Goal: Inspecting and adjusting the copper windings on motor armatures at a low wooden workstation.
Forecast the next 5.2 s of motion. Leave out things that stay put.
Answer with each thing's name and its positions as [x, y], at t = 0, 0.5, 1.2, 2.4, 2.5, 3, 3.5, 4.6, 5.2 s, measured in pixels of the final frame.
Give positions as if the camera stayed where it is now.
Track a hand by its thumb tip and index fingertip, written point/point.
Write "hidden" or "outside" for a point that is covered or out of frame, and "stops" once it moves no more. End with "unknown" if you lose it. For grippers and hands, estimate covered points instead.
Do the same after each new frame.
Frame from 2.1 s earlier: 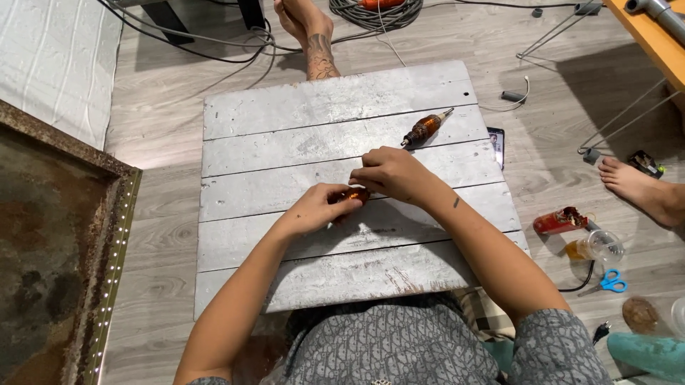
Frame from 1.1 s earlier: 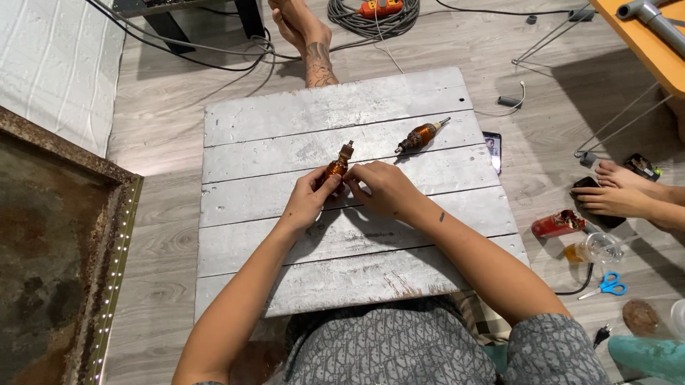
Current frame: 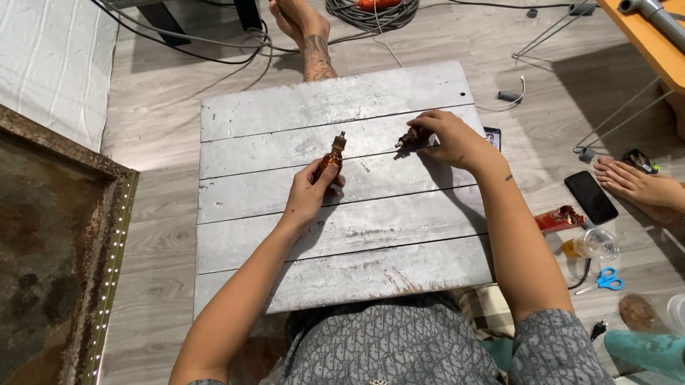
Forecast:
copper-wound motor armature: [332, 164] [316, 158] [236, 143] [201, 141] [202, 139] [233, 128] [321, 163] [355, 210] [330, 179]
copper-wound motor armature: [418, 135] [417, 137] [410, 135] [414, 126] [414, 127] [407, 126] [417, 134] stops
left hand: [335, 165]/[341, 166] [317, 155]/[326, 162] [224, 134]/[240, 134] [186, 132]/[203, 133] [186, 129]/[205, 131] [236, 124]/[245, 129] [328, 166]/[331, 166] [362, 220]/[349, 201] [319, 178]/[324, 165]
right hand: [422, 154]/[411, 124] [422, 150]/[409, 127] [421, 147]/[409, 123] [412, 136]/[427, 140] [412, 139]/[429, 141] [393, 135]/[408, 99] [341, 189]/[334, 174] [359, 175]/[361, 178] [346, 196]/[342, 196]

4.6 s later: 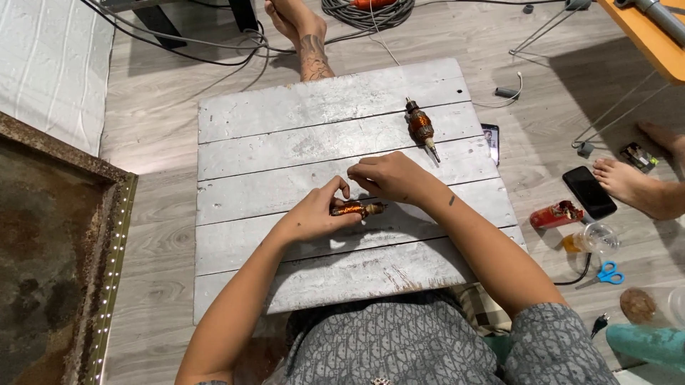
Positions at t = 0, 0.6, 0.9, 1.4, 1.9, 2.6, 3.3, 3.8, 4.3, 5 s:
copper-wound motor armature: [351, 210] [326, 179] [321, 179] [346, 218] [328, 178] [340, 217] [328, 184] [313, 173] [333, 203] [320, 177]
left hand: [359, 219]/[345, 200] [316, 178]/[320, 165] [306, 181]/[307, 162] [332, 211]/[337, 194] [319, 178]/[319, 167] [344, 212]/[339, 204] [321, 190]/[319, 182] [303, 177]/[305, 168] [320, 204]/[323, 184] [309, 177]/[309, 164]
right hand: [355, 174]/[357, 177] [342, 196]/[339, 195] [340, 201]/[337, 197] [349, 180]/[352, 176] [339, 193]/[339, 191] [356, 191]/[345, 191] [343, 192]/[330, 184] [334, 197]/[328, 198] [345, 174]/[348, 174] [340, 199]/[333, 195]

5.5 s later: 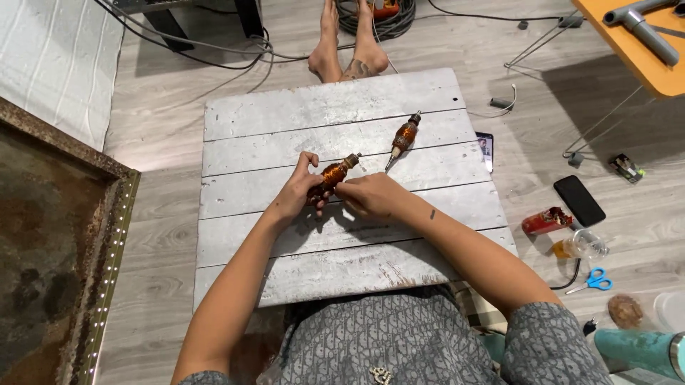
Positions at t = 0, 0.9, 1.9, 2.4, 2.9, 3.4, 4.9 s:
copper-wound motor armature: [331, 178] [343, 213] [333, 178] [332, 178] [330, 174] [330, 175] [336, 170]
left hand: [321, 175]/[318, 164] [336, 209]/[337, 192] [320, 186]/[321, 167] [326, 183]/[323, 168] [324, 162]/[323, 162] [326, 176]/[326, 161] [340, 173]/[335, 159]
right hand: [348, 195]/[334, 192] [355, 183]/[348, 184] [350, 197]/[336, 186] [349, 199]/[335, 188] [343, 194]/[335, 192] [348, 194]/[342, 193] [349, 173]/[347, 174]

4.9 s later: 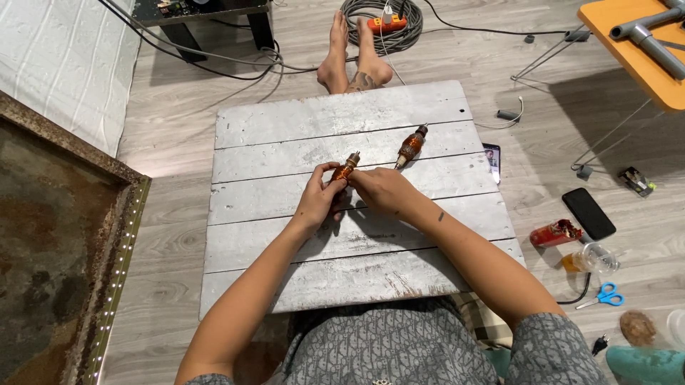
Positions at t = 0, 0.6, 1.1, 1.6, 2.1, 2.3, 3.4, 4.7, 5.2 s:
copper-wound motor armature: [340, 176] [338, 174] [343, 178] [349, 180] [346, 185] [342, 185] [326, 164] [340, 191] [333, 179]
left hand: [344, 179]/[340, 166] [336, 170]/[347, 171] [340, 173]/[351, 168] [348, 190]/[352, 169] [352, 199]/[351, 169] [353, 202]/[350, 171] [339, 173]/[322, 151] [345, 208]/[347, 179] [338, 192]/[333, 163]
right hand: [353, 180]/[351, 181] [348, 191]/[350, 180] [360, 183]/[355, 180] [367, 171]/[365, 175] [362, 170]/[363, 175] [358, 174]/[358, 179] [345, 200]/[339, 191] [353, 185]/[343, 184] [352, 191]/[349, 187]

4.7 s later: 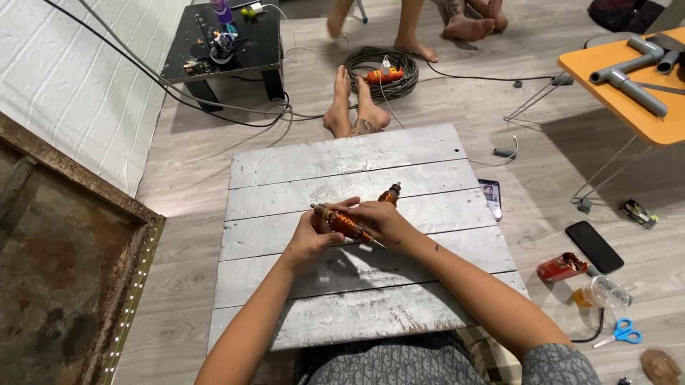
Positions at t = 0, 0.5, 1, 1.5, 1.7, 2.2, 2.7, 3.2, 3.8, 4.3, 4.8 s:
copper-wound motor armature: [344, 224] [336, 212] [329, 198] [326, 200] [339, 212] [342, 221] [334, 203] [348, 221] [324, 200] [340, 211] [320, 197]
left hand: [348, 240]/[350, 212] [341, 224]/[337, 198] [340, 206]/[327, 186] [338, 210]/[329, 189] [349, 227]/[344, 202] [347, 239]/[346, 209] [348, 213]/[336, 189] [355, 236]/[354, 210] [334, 213]/[324, 189] [347, 229]/[343, 204] [330, 209]/[321, 185]
right hand: [356, 218]/[346, 216] [355, 223]/[353, 219] [346, 236]/[337, 222] [355, 214]/[346, 212] [362, 202]/[355, 201] [360, 208]/[350, 207] [343, 242]/[342, 242] [364, 203]/[359, 204] [340, 235]/[341, 236] [371, 202]/[358, 202] [343, 233]/[338, 235]

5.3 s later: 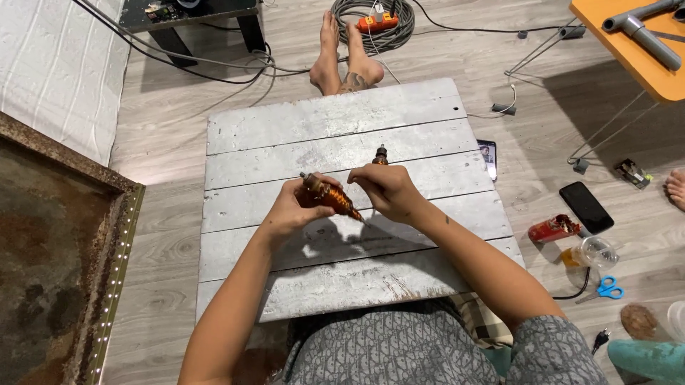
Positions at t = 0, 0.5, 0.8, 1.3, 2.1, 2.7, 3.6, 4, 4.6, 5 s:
copper-wound motor armature: [331, 197] [310, 169] [317, 171] [325, 192] [334, 194] [320, 175] [315, 172] [329, 202] [331, 196] [319, 196]
left hand: [337, 215]/[338, 185] [316, 181]/[310, 155] [333, 184]/[319, 157] [331, 210]/[328, 178] [342, 209]/[339, 180] [332, 192]/[324, 165] [326, 188]/[315, 161] [336, 221]/[335, 188] [336, 213]/[336, 184] [325, 214]/[323, 182]
right hand: [358, 176]/[346, 175] [336, 206]/[330, 205] [337, 204]/[328, 203] [349, 191]/[335, 190] [363, 169]/[351, 170] [341, 213]/[336, 216] [335, 209]/[328, 211] [344, 190]/[335, 199] [352, 192]/[342, 195] [343, 197]/[340, 204]

